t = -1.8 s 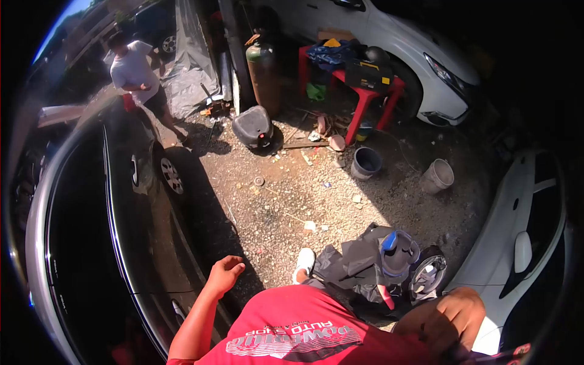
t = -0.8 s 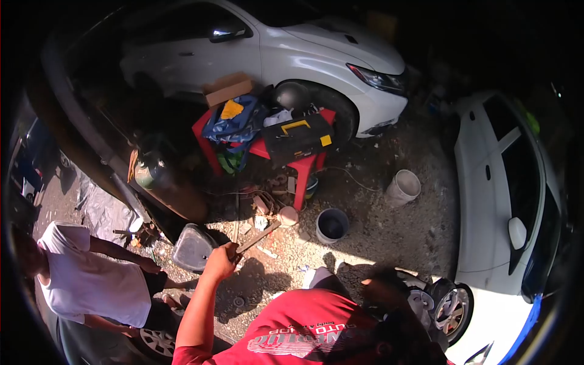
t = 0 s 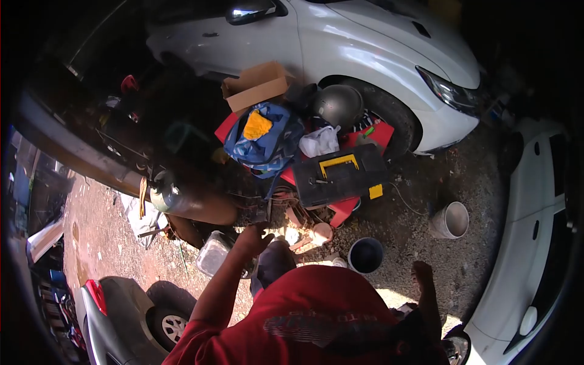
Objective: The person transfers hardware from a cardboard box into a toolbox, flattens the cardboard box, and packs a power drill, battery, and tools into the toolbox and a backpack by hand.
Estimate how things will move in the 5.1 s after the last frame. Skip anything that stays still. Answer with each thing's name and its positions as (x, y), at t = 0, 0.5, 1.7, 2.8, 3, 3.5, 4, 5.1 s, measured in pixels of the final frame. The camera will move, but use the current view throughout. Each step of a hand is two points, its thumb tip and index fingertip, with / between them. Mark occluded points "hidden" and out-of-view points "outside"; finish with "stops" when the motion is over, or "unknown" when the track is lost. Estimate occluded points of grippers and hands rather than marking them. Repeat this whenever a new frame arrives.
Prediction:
open cardboard box: (255, 86) (255, 86) (255, 86) (251, 81) (244, 78) (229, 81) (229, 74) (302, 117)
left hand: (273, 237)/(271, 225) (251, 138)/(248, 125) (256, 136)/(252, 122) (227, 99)/(229, 100) (222, 98)/(223, 99) (215, 97)/(210, 91) (221, 93)/(220, 91) (260, 142)/(267, 138)
right hand: (413, 267)/(411, 265) (347, 287)/(347, 285) (317, 260)/(324, 258) (308, 238)/(315, 239) (315, 230)/(323, 231) (319, 229)/(329, 231) (308, 204)/(319, 204) (365, 169)/(362, 167)

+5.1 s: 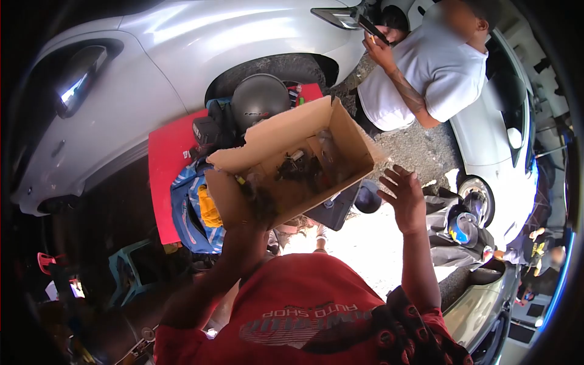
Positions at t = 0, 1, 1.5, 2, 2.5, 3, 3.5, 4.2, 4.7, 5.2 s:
open cardboard box: (292, 166) (296, 172) (306, 175) (309, 177) (311, 175) (315, 175) (314, 170) (321, 169) (318, 170) (316, 170)
small clear plastic bag: (327, 151) (327, 151) (327, 151) (327, 151) (332, 143) (319, 169) (289, 159) stops
left hand: (266, 232)/(267, 220) (266, 182)/(265, 179) (255, 179)/(256, 175) (265, 200)/(264, 197) (338, 166)/(340, 157) (313, 183)/(312, 175) (345, 151)/(344, 138) (311, 161)/(306, 157) (329, 153)/(327, 152) (306, 167)/(304, 166)
right hand: (414, 173)/(395, 168) (348, 205)/(344, 190) (355, 210)/(353, 200) (357, 217)/(354, 206) (358, 218)/(355, 209) (355, 217)/(353, 203) (354, 214)/(353, 200) (355, 216)/(353, 202) (348, 218)/(350, 200) (337, 223)/(351, 198)

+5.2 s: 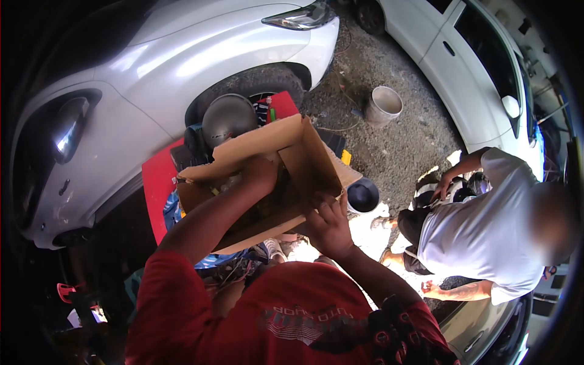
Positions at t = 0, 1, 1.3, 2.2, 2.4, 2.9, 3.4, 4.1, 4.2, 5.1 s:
open cardboard box: (265, 183) (261, 184) (257, 185) (257, 185) (255, 184) (253, 190) (225, 153) (258, 169) (259, 170) (262, 154)
left hand: (270, 179)/(270, 178) (283, 182)/(288, 174) (304, 180)/(313, 160) (296, 167)/(302, 158) (285, 170)/(292, 161) (186, 199)/(178, 198) (237, 230)/(236, 221) (243, 236)/(238, 225) (242, 235)/(225, 220) (236, 205)/(234, 197)
right hand: (296, 232)/(306, 206) (309, 221)/(304, 208) (310, 217)/(303, 208) (309, 217)/(304, 205) (309, 205)/(312, 193) (321, 169)/(317, 160) (261, 78)/(221, 65) (295, 110)/(260, 93) (296, 111)/(258, 94) (251, 192)/(242, 174)

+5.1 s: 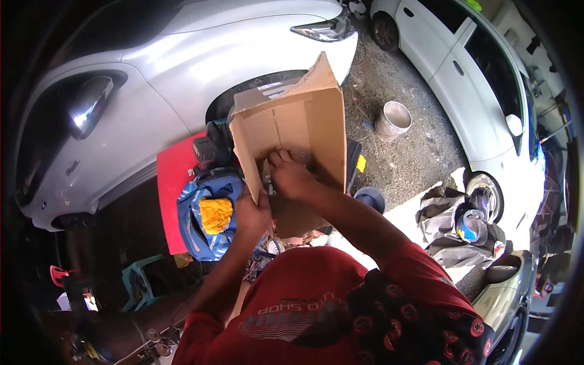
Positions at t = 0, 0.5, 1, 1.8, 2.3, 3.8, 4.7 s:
left hand: (264, 192)/(261, 185) (266, 196)/(264, 194) (265, 198)/(263, 194) (268, 199)/(266, 197) (271, 197)/(269, 197) (274, 195)/(270, 193) (274, 194)/(261, 172)
right hand: (276, 183)/(269, 166) (270, 186)/(263, 166) (274, 197)/(265, 173) (284, 188)/(280, 167) (287, 162)/(294, 153) (303, 161)/(306, 165) (303, 157)/(304, 149)

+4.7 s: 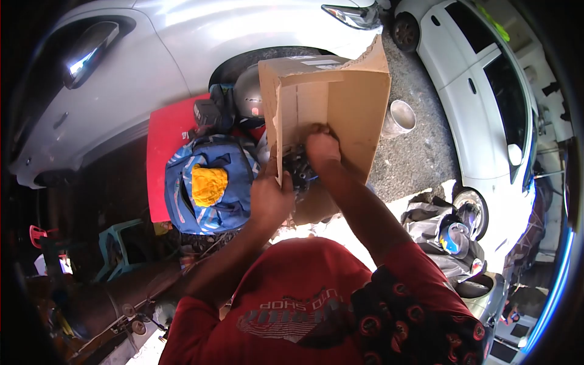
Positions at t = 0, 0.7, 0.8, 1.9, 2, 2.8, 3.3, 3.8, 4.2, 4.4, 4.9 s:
open cardboard box: (323, 130) (319, 130) (315, 127) (316, 124) (313, 123) (311, 122) (312, 123) (314, 120) (297, 126) (264, 123) (181, 151)
small clear plastic bag: hidden hidden hidden (303, 202) (304, 203) (312, 199) (327, 153) (316, 163) (308, 171) (305, 174) (330, 168)
left hand: (285, 174)/(274, 147) (283, 175)/(275, 159) (282, 174)/(274, 157) (283, 166)/(280, 165) (282, 166)/(278, 164) (281, 164)/(278, 162) (282, 165)/(278, 160) (281, 163)/(276, 161) (265, 161)/(265, 159) (235, 163)/(234, 161) (175, 191)/(176, 188)
right hand: (314, 139)/(316, 130) (315, 168)/(310, 157) (311, 176)/(307, 164) (291, 167)/(290, 162) (290, 166)/(290, 162) (320, 177)/(318, 163) (345, 150)/(340, 145) (294, 184)/(295, 177) (288, 175)/(284, 162) (290, 161)/(285, 152) (319, 154)/(315, 147)

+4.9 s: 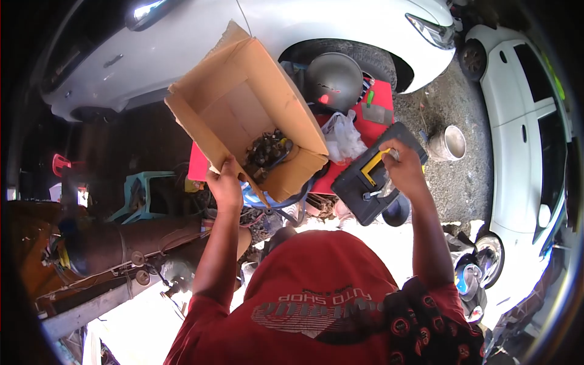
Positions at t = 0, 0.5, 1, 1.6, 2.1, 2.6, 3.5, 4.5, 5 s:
open cardboard box: (246, 117) (254, 123) (249, 121) (250, 122) (252, 121) (252, 122) (228, 134) (325, 89) (364, 124)
black toolbox with yellow handle: (379, 173) (379, 173) (379, 173) (380, 174) (379, 174) (384, 164) (360, 156) (404, 185) (404, 185)
small clear plastic bag: (390, 175) (385, 187) (380, 196) (399, 182) (386, 206) (395, 178) (354, 152) (369, 193) (391, 190)
keys on a ring: (370, 194) (370, 195) (363, 168) (371, 79) hidden hidden hidden hidden hidden
left hand: (230, 155)/(231, 153) (231, 152)/(230, 150) (225, 151)/(224, 148) (228, 153)/(227, 151) (229, 152)/(227, 147) (227, 152)/(226, 147) (213, 172)/(213, 170) (311, 161)/(313, 164) (357, 193)/(351, 184)
right hand: (384, 159)/(381, 151) (380, 197)/(379, 190) (378, 172)/(379, 170) (397, 155)/(405, 149) (393, 189)/(394, 190) (396, 145)/(396, 141) (350, 135)/(350, 124) (364, 159)/(359, 151) (394, 162)/(397, 160)

